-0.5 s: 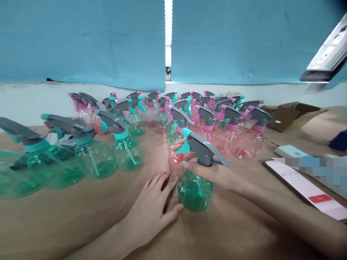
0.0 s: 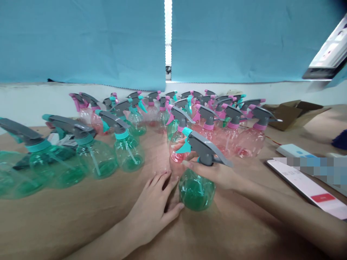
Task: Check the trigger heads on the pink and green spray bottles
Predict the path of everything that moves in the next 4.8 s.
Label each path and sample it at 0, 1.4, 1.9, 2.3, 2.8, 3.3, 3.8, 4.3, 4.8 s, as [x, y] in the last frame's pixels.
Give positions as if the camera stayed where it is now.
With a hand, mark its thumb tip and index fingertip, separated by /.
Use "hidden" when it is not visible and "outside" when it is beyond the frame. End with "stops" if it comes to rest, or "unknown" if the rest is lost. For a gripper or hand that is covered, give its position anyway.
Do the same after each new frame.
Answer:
right hand: [187, 164]/[188, 163] [188, 164]/[184, 164] [189, 164]/[187, 163] [192, 163]/[202, 171] [188, 163]/[187, 163] [188, 163]/[187, 164] [189, 164]/[185, 164] [189, 164]/[183, 163] [188, 165]/[187, 164]

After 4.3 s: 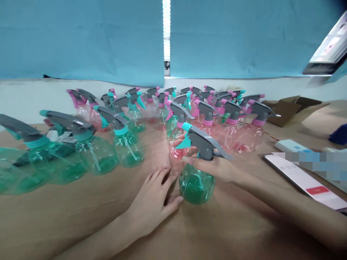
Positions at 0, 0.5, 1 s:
right hand: [187, 159]/[182, 158] [187, 159]/[186, 159] [190, 159]/[189, 161]

